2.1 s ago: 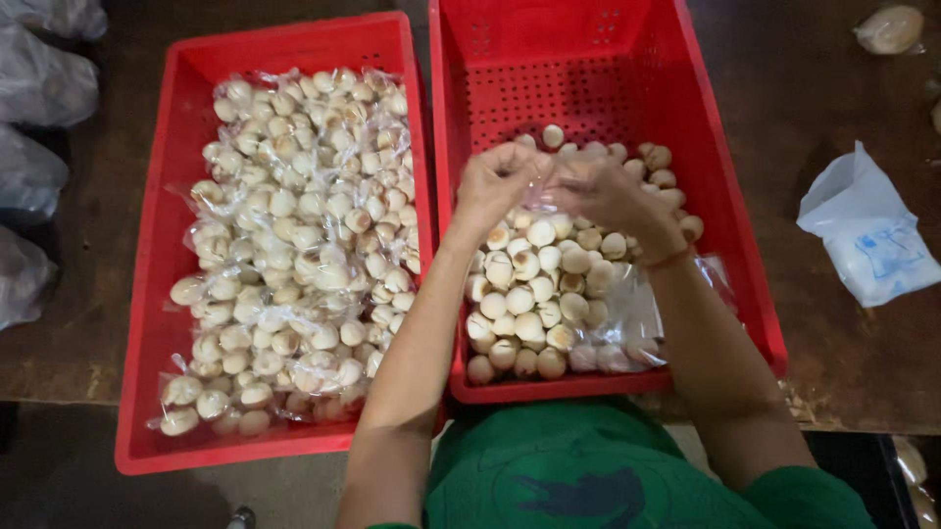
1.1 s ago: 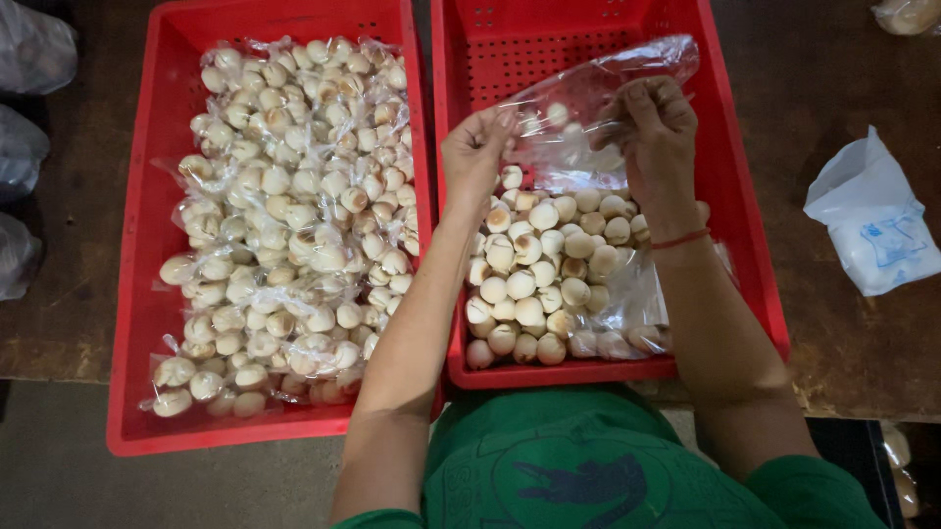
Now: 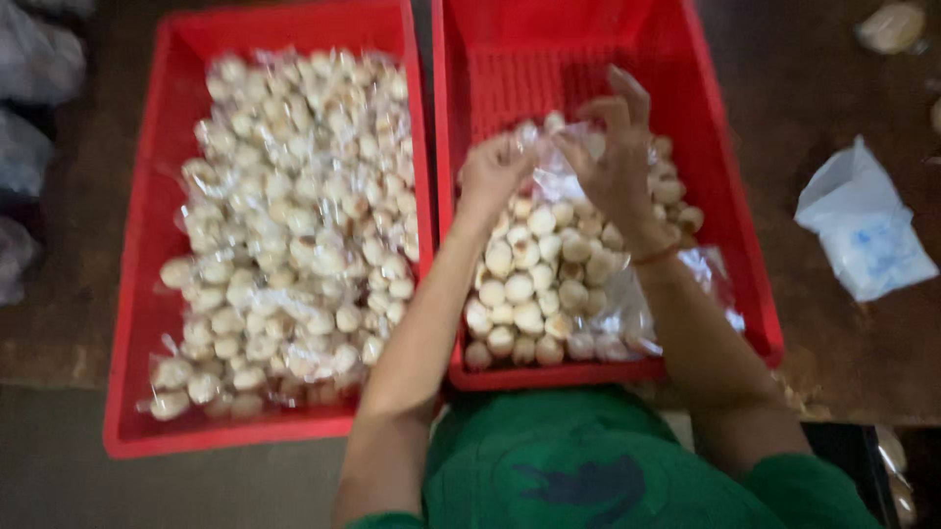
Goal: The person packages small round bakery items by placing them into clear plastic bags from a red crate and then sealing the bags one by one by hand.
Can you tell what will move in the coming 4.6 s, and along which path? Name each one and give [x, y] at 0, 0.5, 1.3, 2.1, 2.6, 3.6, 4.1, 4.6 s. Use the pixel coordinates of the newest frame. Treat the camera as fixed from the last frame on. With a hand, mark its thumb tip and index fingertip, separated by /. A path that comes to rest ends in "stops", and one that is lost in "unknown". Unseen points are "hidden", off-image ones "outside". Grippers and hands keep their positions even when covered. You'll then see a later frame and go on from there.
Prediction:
clear plastic bag: [553, 165] [512, 112] [455, 107] [541, 162] [529, 172] [555, 180] [555, 160] [414, 210]
handful of small round buns: hidden hidden [477, 182] [546, 154] [523, 200] [555, 188] [492, 199] [417, 212]
left hand: [546, 151]/[543, 150] [478, 92]/[479, 96] [436, 109]/[430, 82] [535, 168]/[539, 121] [518, 157]/[511, 117] [552, 155]/[541, 156] [546, 135]/[547, 140] [388, 176]/[390, 179]
right hand: [559, 140]/[579, 122] [562, 98]/[558, 98] [482, 196]/[469, 172] [564, 122]/[543, 135] [556, 159]/[547, 144] [561, 142]/[552, 138] [549, 147]/[552, 133] [584, 146]/[571, 137]

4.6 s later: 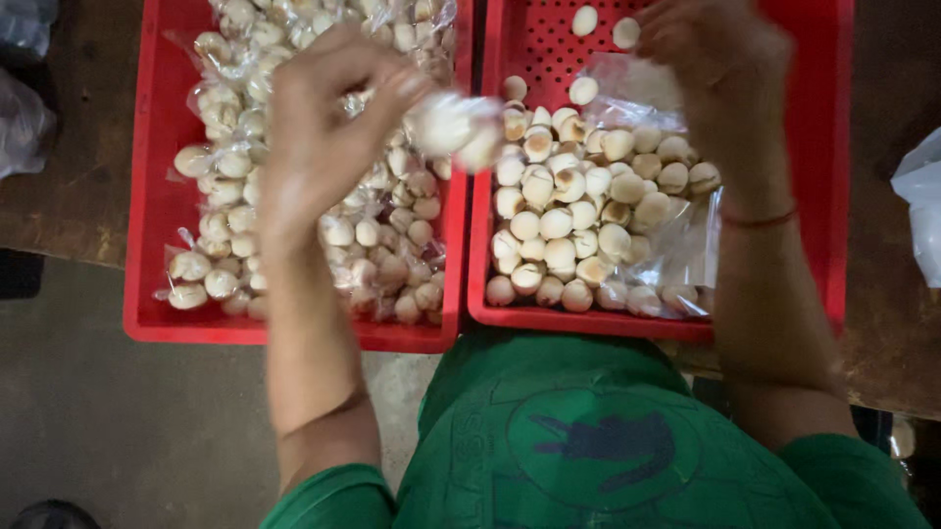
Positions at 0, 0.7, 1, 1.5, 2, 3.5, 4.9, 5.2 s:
clear plastic bag: [635, 94] [629, 85] [605, 121] [611, 119] [630, 87] [592, 115] [558, 44] [549, 46]
left hand: [421, 80]/[423, 85] [618, 54]/[612, 1] [597, 66]/[602, 53] [580, 52]/[580, 46] [582, 71]/[583, 61] [589, 62]/[590, 63] [535, 69]/[554, 35] [544, 66]/[549, 34]
right hand: [668, 57]/[654, 44] [636, 80]/[642, 67] [632, 61]/[627, 49] [645, 61]/[649, 70] [712, 14]/outside [620, 47]/[616, 55] [573, 53]/outside [593, 44]/[600, 30]

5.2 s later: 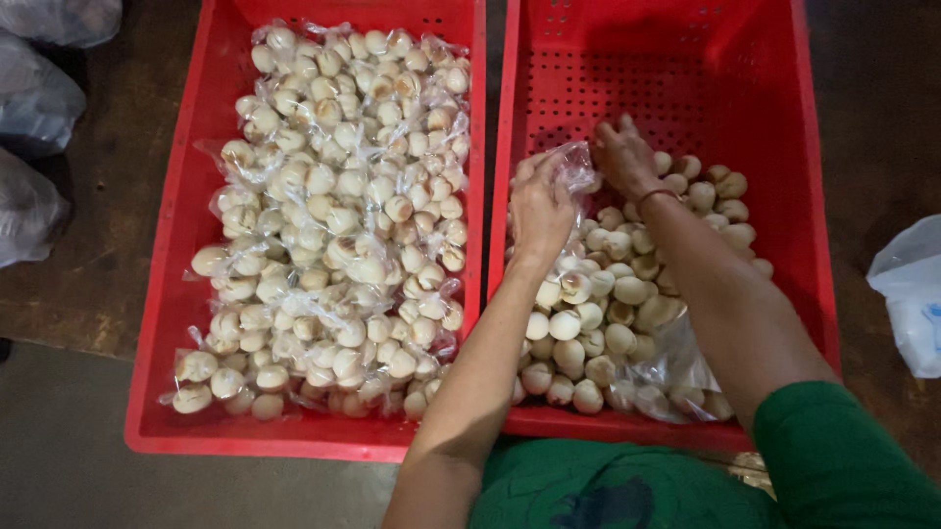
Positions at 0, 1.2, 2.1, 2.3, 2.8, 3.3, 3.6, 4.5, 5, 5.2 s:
clear plastic bag: [568, 170] [612, 207] [624, 215] [681, 187] [624, 229] [605, 219] [622, 246] [620, 222] stops
handful of small round buns: hidden [625, 223] [618, 233] [669, 191] [620, 252] [620, 255] [620, 257] hidden hidden hidden
left hand: [559, 178]/[564, 152] [613, 226]/[619, 174] [598, 193]/[599, 185] [625, 208]/[628, 197] [598, 195]/[596, 187] [600, 188]/[602, 198] [627, 233]/[613, 233] [621, 196]/[615, 205] [617, 186]/[622, 189] [619, 186]/[626, 193]
right hand: [596, 144]/[602, 133] [615, 222]/[609, 213] [670, 199]/[672, 211] [714, 220]/[707, 219] [680, 191]/[674, 200] [636, 222]/[630, 224] [637, 203]/[629, 205] [644, 198]/[636, 190] stops

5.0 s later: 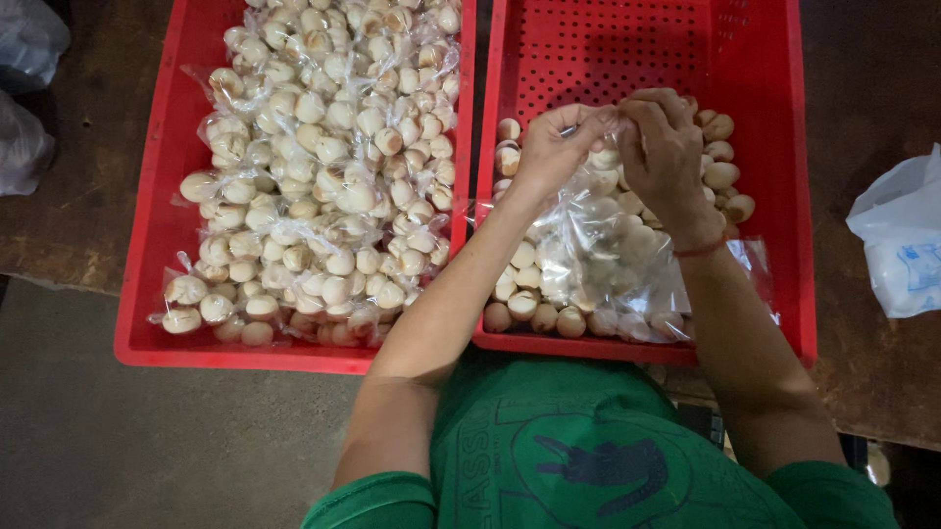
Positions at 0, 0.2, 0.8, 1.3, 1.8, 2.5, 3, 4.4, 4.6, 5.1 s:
clear plastic bag: [606, 153] [606, 155] [540, 14] hidden hidden hidden hidden hidden hidden hidden
clear plastic bag: hidden hidden [604, 234] [601, 188] [602, 169] [599, 170] [601, 159] [592, 164] stops
left hand: [606, 118]/[611, 125] [607, 118]/[614, 128] [594, 121]/[585, 111] [591, 120]/[587, 110] [583, 115]/[585, 122] [587, 130]/[591, 129] [591, 132]/[590, 136] [574, 137]/[594, 120] [579, 139]/[586, 118] [577, 143]/[581, 119]
right hand: [628, 120]/[622, 111] [625, 121]/[624, 116] outside/[610, 3] [598, 99]/[602, 82] [641, 96]/[648, 120] [632, 100]/[650, 111] [633, 95]/[647, 107] [635, 134]/[654, 116] [629, 149]/[642, 137] [627, 151]/[655, 146]

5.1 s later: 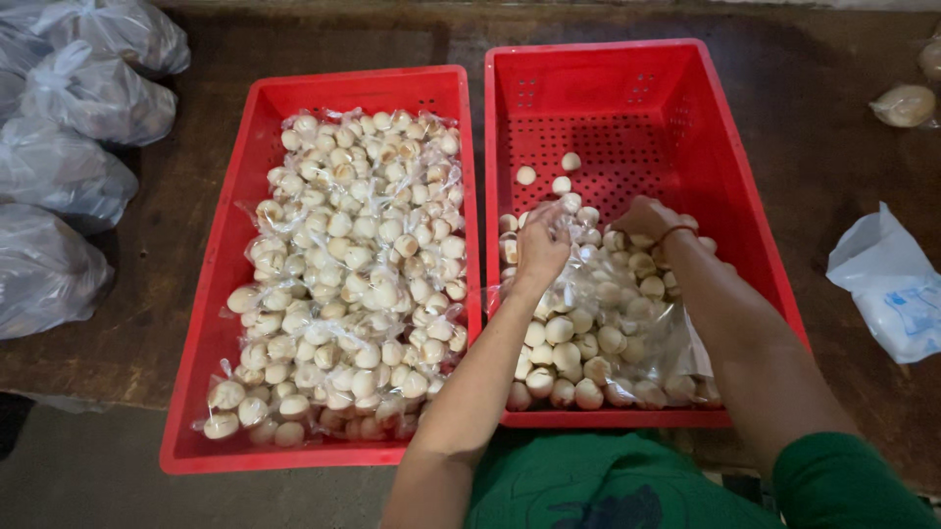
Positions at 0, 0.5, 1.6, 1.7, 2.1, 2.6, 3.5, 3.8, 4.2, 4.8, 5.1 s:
clear plastic bag: [573, 238] [580, 241] [579, 226] [584, 229] [605, 206] [597, 236] [591, 251] [578, 229] [571, 231] [563, 223] [566, 239]
handful of small round buns: hidden [610, 231] [590, 250] [595, 257] [602, 211] [602, 236] [593, 269] [580, 239] [573, 236] [562, 226] [566, 242]
left hand: [561, 225]/[562, 206] [572, 240]/[569, 196] [552, 217]/[553, 180] [563, 221]/[560, 194] [567, 204]/[571, 199] [573, 210]/[569, 214] [583, 215]/[582, 207] [564, 199]/[569, 191] [552, 196]/[554, 187] [550, 197]/[560, 198] [568, 207]/[572, 210]
right hand: [609, 228]/[633, 222] [608, 210]/[596, 208] [611, 208]/[607, 215] [612, 198]/[609, 206] [652, 191]/[651, 188] [623, 193]/[624, 196] [593, 203]/[587, 205] [584, 208]/[566, 202] [577, 207]/[552, 191] [578, 217]/[579, 179] [582, 212]/[577, 201]

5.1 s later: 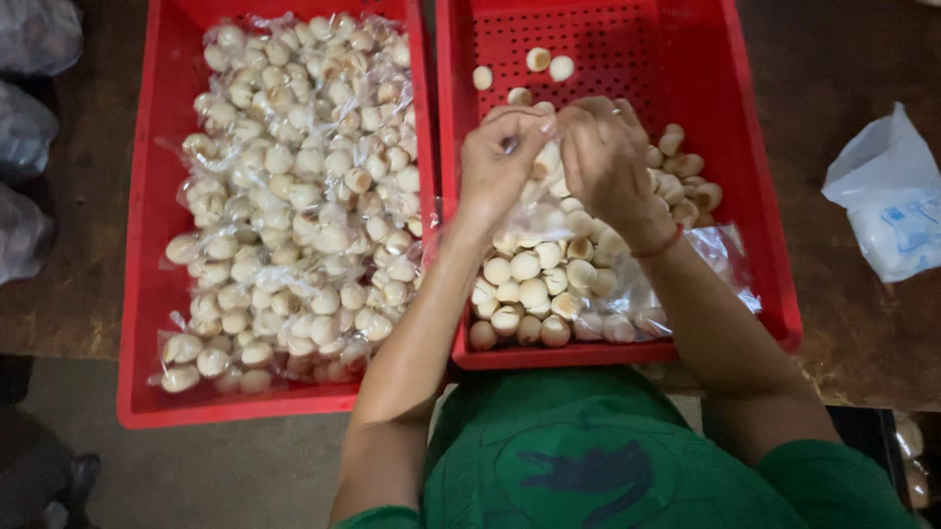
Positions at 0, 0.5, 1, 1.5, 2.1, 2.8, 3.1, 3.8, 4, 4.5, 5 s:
clear plastic bag: [547, 165] [559, 105] hidden hidden hidden hidden hidden hidden hidden hidden hidden
clear plastic bag: hidden [546, 224] [561, 190] [569, 165] [563, 179] [561, 176] [556, 186] [532, 136] [498, 107] [524, 130] [537, 156]
handful of small round buns: [547, 168] [557, 113] hidden hidden hidden hidden hidden hidden hidden hidden hidden
left hand: [549, 125]/[555, 128] [556, 129]/[560, 124] [554, 143]/[547, 119] [541, 132]/[539, 129] [548, 139]/[552, 137] [549, 141]/[547, 148] [549, 142]/[544, 157] [504, 125]/[498, 119] [474, 127]/[486, 116] [518, 141]/[506, 117] [540, 168]/[536, 117]
right hand: [565, 130]/[559, 117] [614, 71]/[607, 80] [549, 126]/[547, 112] [591, 98]/[591, 112] [579, 120]/[584, 136] [584, 116]/[581, 121] [575, 111]/[585, 109] [545, 101]/[546, 87] [521, 132]/[516, 117] [533, 130]/[530, 107] [585, 108]/[567, 123]

